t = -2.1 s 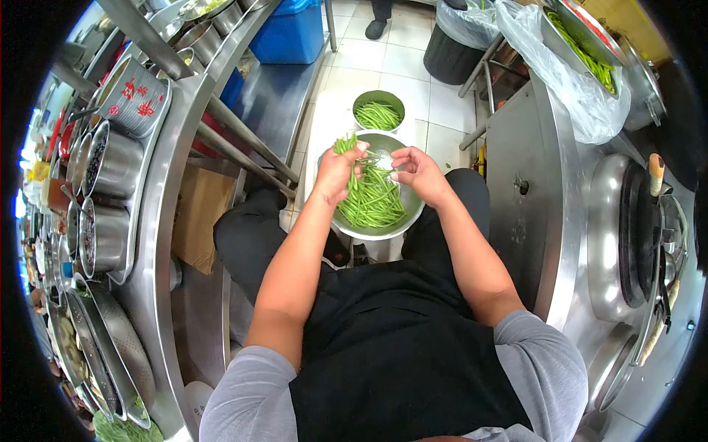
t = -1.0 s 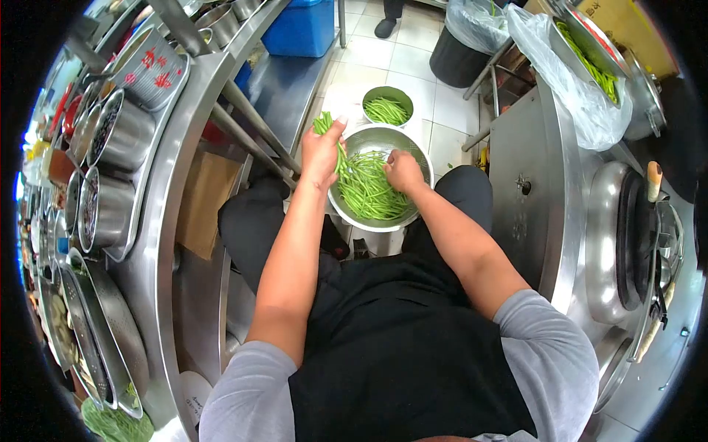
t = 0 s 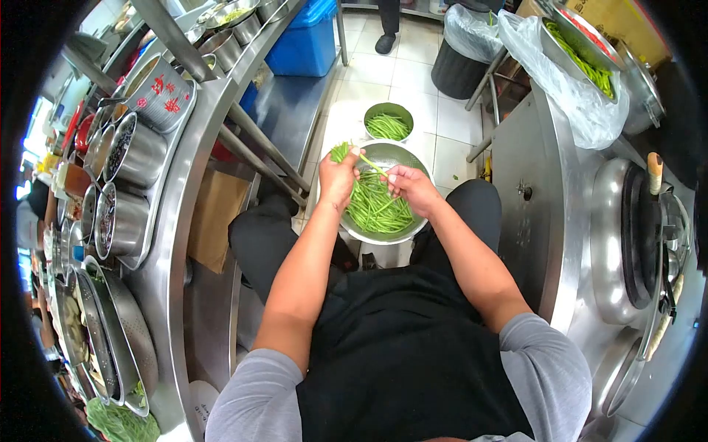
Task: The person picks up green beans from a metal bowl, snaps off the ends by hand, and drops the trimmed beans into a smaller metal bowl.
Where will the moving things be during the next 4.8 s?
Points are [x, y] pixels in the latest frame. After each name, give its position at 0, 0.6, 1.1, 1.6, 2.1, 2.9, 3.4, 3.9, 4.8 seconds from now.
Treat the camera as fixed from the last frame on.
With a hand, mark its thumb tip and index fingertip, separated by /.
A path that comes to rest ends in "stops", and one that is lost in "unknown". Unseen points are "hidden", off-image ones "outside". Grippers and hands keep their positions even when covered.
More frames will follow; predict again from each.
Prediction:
bunch of green beans: [341, 156] [360, 162] [360, 163] [363, 166] [365, 168] [388, 142] [382, 141] [387, 109] [379, 124]
left hand: [357, 149]/[359, 149] [371, 161]/[368, 160] [374, 164]/[369, 160] [364, 182]/[362, 174] [378, 162]/[376, 161] [358, 135]/[363, 142] [345, 138]/[355, 138] [342, 128]/[355, 137] [338, 125]/[351, 133]
right hand: [389, 177]/[383, 179] [387, 207]/[384, 206] [392, 169]/[391, 161] [405, 200]/[402, 201] [373, 188]/[367, 172] [378, 155]/[373, 148] [364, 155]/[365, 143] [388, 118]/[387, 114] [381, 124]/[384, 120]

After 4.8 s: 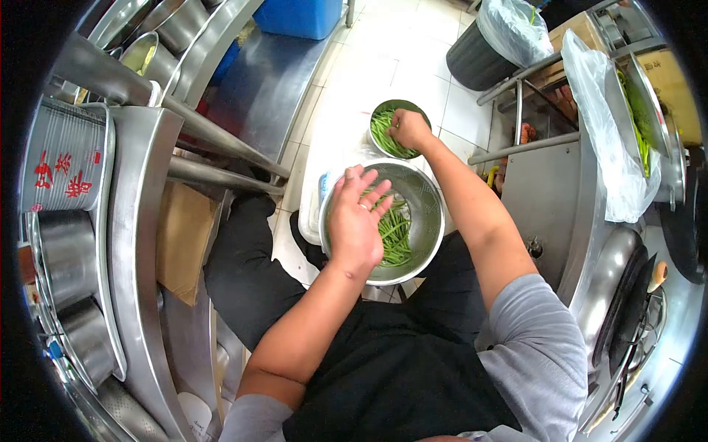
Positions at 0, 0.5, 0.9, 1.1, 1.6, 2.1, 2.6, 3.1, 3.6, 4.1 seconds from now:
single green bean: hidden hidden hidden hidden [389, 223] [363, 232] [337, 278] [338, 280] [343, 277] [354, 282]
left hand: [347, 171]/[361, 168] [234, 165]/[255, 146] [221, 182]/[236, 166] [261, 181]/[262, 168] [382, 231]/[382, 220] [355, 232]/[356, 235] [335, 284]/[347, 285] [340, 289]/[348, 292] [341, 285]/[348, 286] [351, 283]/[353, 274]
right hand: [391, 131]/[396, 126] [389, 181]/[391, 179] [359, 235]/[372, 226] [362, 224]/[368, 220] [388, 224]/[382, 225] [367, 246]/[367, 243] [343, 277]/[344, 284] [342, 282]/[340, 277] [349, 273]/[350, 273] [368, 284]/[368, 281]

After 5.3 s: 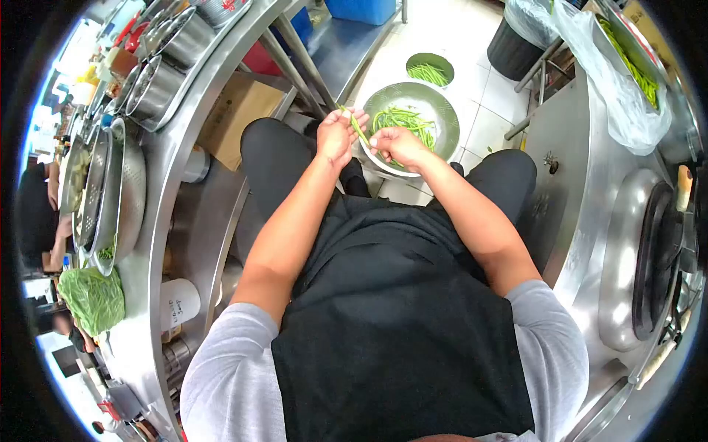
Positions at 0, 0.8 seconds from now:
right hand: [371, 142]/[372, 149] [385, 136]/[387, 130]

